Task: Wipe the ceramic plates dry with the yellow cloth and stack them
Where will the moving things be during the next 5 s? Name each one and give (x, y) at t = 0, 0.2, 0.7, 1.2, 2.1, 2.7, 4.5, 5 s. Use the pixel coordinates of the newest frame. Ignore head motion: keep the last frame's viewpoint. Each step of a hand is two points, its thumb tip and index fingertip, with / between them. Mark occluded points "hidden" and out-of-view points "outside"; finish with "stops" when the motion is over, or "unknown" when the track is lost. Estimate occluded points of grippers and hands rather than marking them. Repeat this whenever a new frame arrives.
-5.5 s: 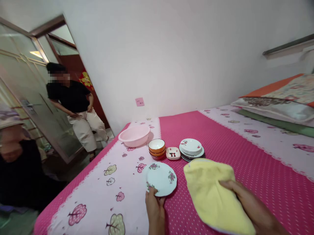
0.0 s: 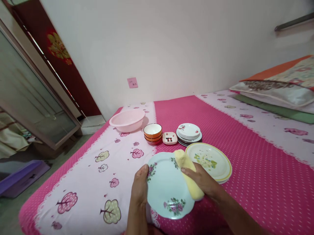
pale blue plate with purple flowers: (169, 185) (165, 175) (168, 174) (164, 172) (164, 175) (165, 169) (163, 175) (162, 189)
yellow cloth: (189, 173) (186, 170) (189, 169) (186, 169) (185, 170) (188, 170) (159, 191) (173, 175)
left hand: (151, 164)/(155, 166) (145, 162)/(150, 161) (144, 161)/(152, 160) (144, 161)/(148, 158) (146, 162)/(149, 162) (145, 162)/(150, 159) (145, 169)/(150, 162) (141, 186)/(154, 172)
right hand: (179, 167)/(176, 165) (179, 162)/(176, 158) (182, 162)/(179, 160) (179, 162)/(177, 157) (177, 163)/(175, 158) (179, 163)/(177, 160) (172, 201)/(151, 186) (182, 186)/(170, 170)

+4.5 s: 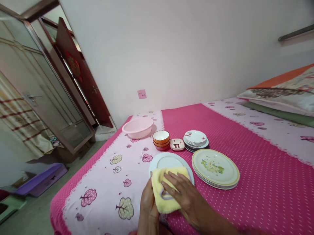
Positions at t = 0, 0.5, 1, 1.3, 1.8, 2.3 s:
pale blue plate with purple flowers: (171, 176) (171, 186) (186, 212) (184, 202) (185, 200) hidden
yellow cloth: (168, 189) (180, 175) (176, 186) (202, 179) (188, 233) (182, 180)
left hand: (155, 169)/(160, 164) (153, 182)/(164, 172) (168, 194)/(172, 183) (154, 196)/(166, 183) (160, 200)/(182, 189) unknown
right hand: (180, 199)/(161, 183) (189, 186)/(178, 170) (182, 198)/(171, 177) (208, 187)/(201, 166) outside/(176, 227) (192, 194)/(183, 170)

